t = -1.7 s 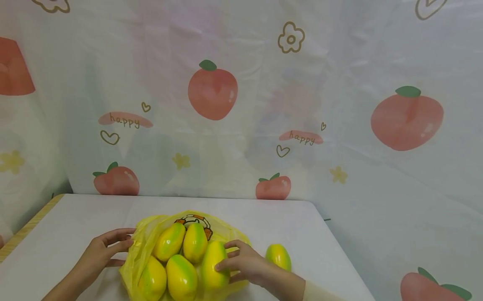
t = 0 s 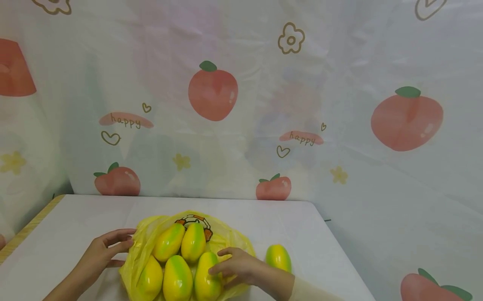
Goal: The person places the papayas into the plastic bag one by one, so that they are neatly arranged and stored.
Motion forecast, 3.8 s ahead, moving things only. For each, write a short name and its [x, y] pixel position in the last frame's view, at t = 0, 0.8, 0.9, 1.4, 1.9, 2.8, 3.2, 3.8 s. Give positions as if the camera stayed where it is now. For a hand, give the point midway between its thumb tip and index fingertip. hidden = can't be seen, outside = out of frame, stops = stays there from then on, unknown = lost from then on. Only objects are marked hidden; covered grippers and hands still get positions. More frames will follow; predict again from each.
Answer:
yellow-green papaya: [278, 263] [278, 263] [278, 263] [278, 263] [279, 267] [278, 267] [277, 263] [271, 248]
right hand: [223, 262] [292, 233] [296, 236] [296, 248] [290, 254] [289, 255] [288, 250] [282, 236]

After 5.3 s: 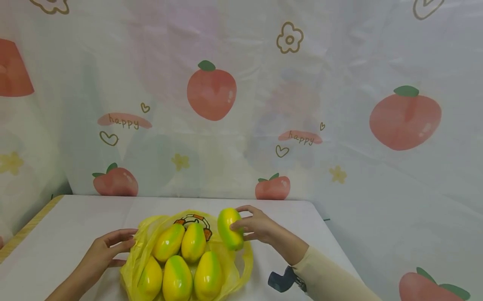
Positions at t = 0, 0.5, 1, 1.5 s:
yellow-green papaya: [231, 229] [224, 231] [221, 235] [218, 240]
right hand: [242, 219] [236, 221] [232, 224] [227, 229]

